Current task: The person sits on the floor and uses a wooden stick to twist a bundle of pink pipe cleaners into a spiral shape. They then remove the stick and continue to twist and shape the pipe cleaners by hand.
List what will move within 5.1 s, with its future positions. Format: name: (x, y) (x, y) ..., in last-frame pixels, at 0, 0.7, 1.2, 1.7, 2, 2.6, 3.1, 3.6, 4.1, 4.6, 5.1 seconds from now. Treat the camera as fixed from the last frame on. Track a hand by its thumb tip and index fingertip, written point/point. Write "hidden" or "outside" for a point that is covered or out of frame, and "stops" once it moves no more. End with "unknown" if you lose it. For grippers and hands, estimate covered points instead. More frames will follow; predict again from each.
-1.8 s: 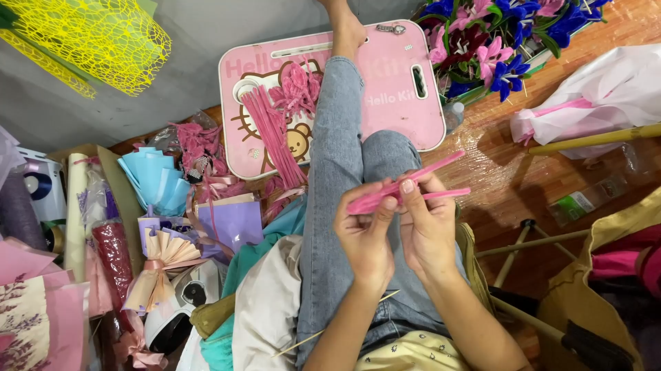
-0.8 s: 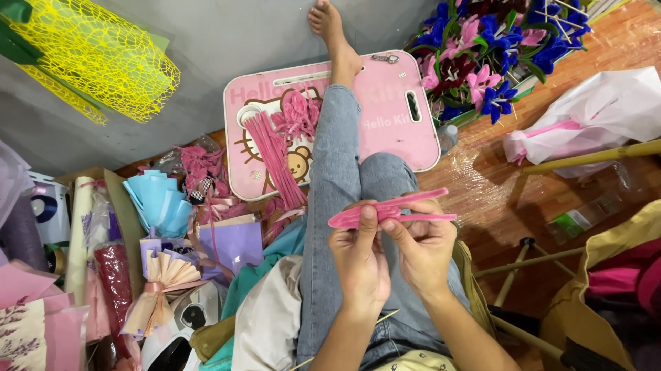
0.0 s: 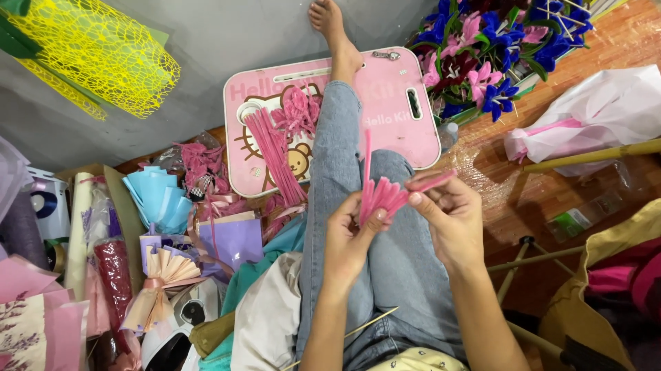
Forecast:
pink looped pipe cleaner bundle: (380, 198) (353, 187) (392, 224) (325, 187) (311, 185) (281, 203) (268, 214) (361, 247) (362, 250) (362, 255) (361, 258)
thin wooden stick: (346, 335) (346, 335) (346, 335) (346, 335) (346, 335) (347, 339) (401, 266) (444, 179) (474, 189) (438, 190) (439, 189)
left hand: (387, 206)/(384, 196) (358, 201)/(351, 189) (397, 224)/(398, 219) (312, 197)/(319, 183) (295, 197)/(304, 186) (253, 208)/(265, 216) (238, 216)/(250, 212) (347, 233)/(349, 241) (346, 236)/(351, 241) (347, 242)/(350, 251) (346, 244)/(349, 251)
right hand: (407, 193)/(414, 181) (448, 165)/(450, 148) (380, 197)/(383, 192) (379, 220)/(374, 224) (365, 239)/(362, 217) (352, 340)/(351, 311) (419, 271)/(408, 272) (440, 190)/(434, 191) (471, 184)/(432, 159) (434, 200)/(416, 188) (436, 198)/(417, 190)

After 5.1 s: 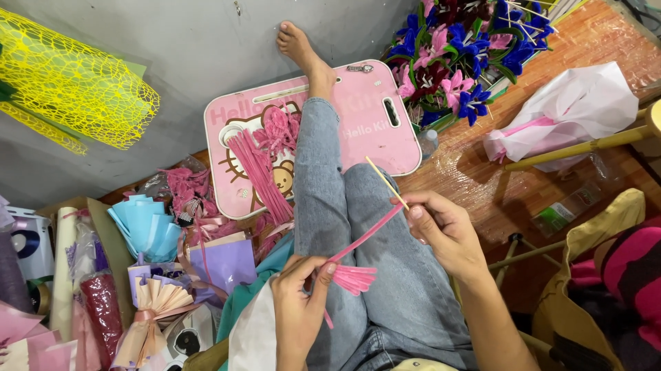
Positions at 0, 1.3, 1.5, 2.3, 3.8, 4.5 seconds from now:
pink looped pipe cleaner bundle: (347, 275) (347, 276) (347, 273) (342, 209) (330, 189) (356, 202)
thin wooden stick: (407, 208) (401, 211) (396, 206) (411, 212) (418, 184) (419, 185)
left hand: (332, 262)/(336, 269) (333, 266)/(336, 270) (336, 269)/(338, 270) (328, 205)/(340, 208) (352, 199)/(356, 192) (361, 200)/(359, 200)
right hand: (415, 210)/(397, 203) (406, 212)/(387, 203) (403, 206)/(389, 203) (407, 211)/(407, 231) (416, 194)/(405, 184) (416, 191)/(405, 181)

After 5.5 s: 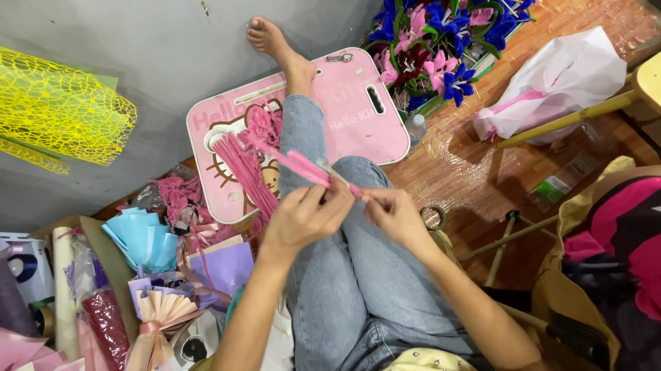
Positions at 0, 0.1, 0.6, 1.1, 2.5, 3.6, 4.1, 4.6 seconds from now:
pink looped pipe cleaner bundle: (313, 171) (321, 168) (318, 193) (359, 196) (368, 214) (370, 194) (322, 180) (337, 189)
thin wooden stick: (367, 199) (391, 220) (384, 189) (410, 203) (407, 223) (395, 213) (384, 250) (389, 250)
left hand: (330, 185)/(339, 190) (330, 179)/(334, 186) (350, 189)/(351, 194) (367, 191)/(368, 195) (370, 206)/(369, 210) (372, 191)/(372, 185) (350, 191)/(354, 198) (345, 212)/(335, 232)
right hand: (364, 199)/(352, 193) (366, 217)/(351, 212) (387, 191)/(374, 181) (410, 207)/(402, 221) (406, 224)/(388, 221) (397, 217)/(381, 217) (381, 231)/(367, 227) (382, 249)/(365, 253)

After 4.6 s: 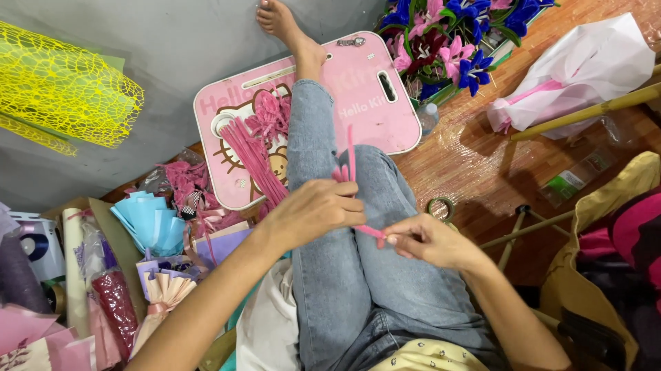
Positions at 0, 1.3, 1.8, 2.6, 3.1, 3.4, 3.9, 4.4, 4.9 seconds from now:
pink looped pipe cleaner bundle: (346, 177) (349, 216) (342, 193) (347, 180) (345, 171) (346, 180) (346, 184) (338, 190) (342, 191)
thin wooden stick: (398, 241) (424, 220) (419, 210) (559, 194) (443, 188) (432, 179) (428, 180) (432, 177) (422, 182)
left hand: (354, 202)/(344, 221) (345, 202)/(339, 218) (328, 184)/(347, 186) (338, 172)/(337, 168) (317, 179)/(322, 171) (317, 190)/(322, 180) (320, 197)/(326, 188) (314, 205)/(316, 199) (317, 208)/(321, 201)
right hand: (390, 239)/(373, 243) (386, 228)/(395, 233) (393, 209)/(408, 230) outside/(660, 141) (449, 186)/(426, 156) (439, 178)/(413, 154) (433, 176)/(413, 165) (436, 174)/(420, 147) (423, 176)/(399, 164)

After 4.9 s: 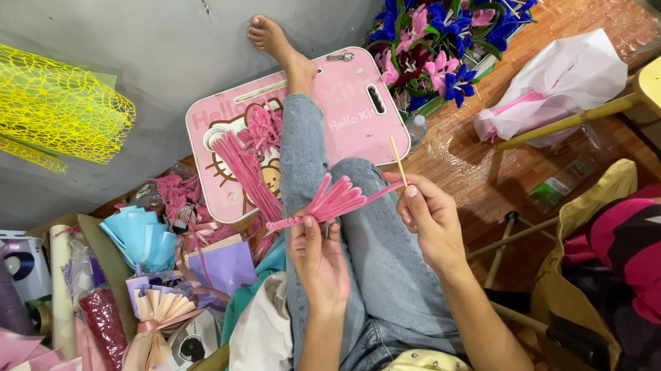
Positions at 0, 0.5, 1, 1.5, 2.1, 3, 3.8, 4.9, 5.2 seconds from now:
pink looped pipe cleaner bundle: (332, 203) (381, 230) (342, 197) (342, 193) (351, 202) (340, 221) (365, 221) (352, 202) (334, 208)
thin wooden stick: (408, 193) (387, 195) (416, 205) (401, 252) (394, 251) (396, 217) (401, 198) (402, 226) (397, 217)
left hand: (308, 220)/(311, 213) (367, 232)/(370, 225) (336, 193)/(333, 190) (342, 183)/(336, 185) (341, 193)/(338, 200) (340, 206)/(341, 217) (354, 210)/(361, 210) (351, 193)/(346, 191) (354, 198)/(343, 197)
right hand: (408, 187)/(385, 176) (382, 199)/(368, 186) (418, 187)/(403, 189) (376, 255)/(363, 265) (372, 255)/(360, 264) (397, 202)/(384, 210) (400, 193)/(384, 189) (387, 227)/(374, 233) (392, 200)/(381, 208)

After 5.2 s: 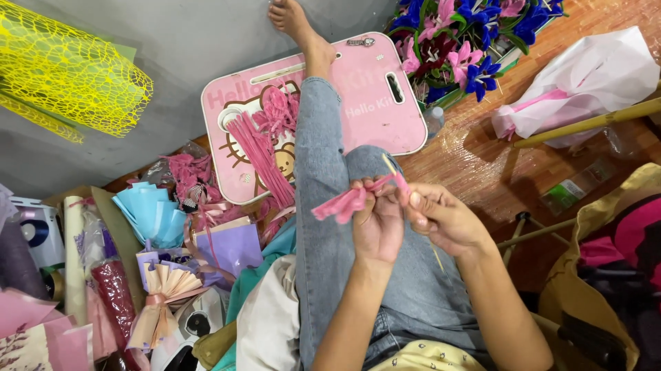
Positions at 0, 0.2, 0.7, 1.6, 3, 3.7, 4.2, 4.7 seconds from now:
pink looped pipe cleaner bundle: (351, 200) (390, 187) (341, 201) (340, 206) (334, 236) (332, 186) (336, 186) (337, 203)
thin wooden stick: (414, 212) (426, 210) (418, 215) (412, 221) (411, 221) (402, 209) (396, 219) (397, 246)
left hand: (372, 191)/(361, 190) (380, 176)/(383, 178) (365, 191)/(354, 190) (326, 188)/(353, 199) (330, 206)/(351, 232) (348, 192)/(349, 188) (343, 190)/(345, 192) (353, 205)/(342, 205)
right hand: (410, 195)/(399, 203) (398, 204)/(392, 183) (399, 211)/(385, 216) (394, 216)/(380, 223) (400, 222)/(381, 227) (382, 203)/(367, 206) (378, 208)/(359, 214) (381, 229)/(372, 248)

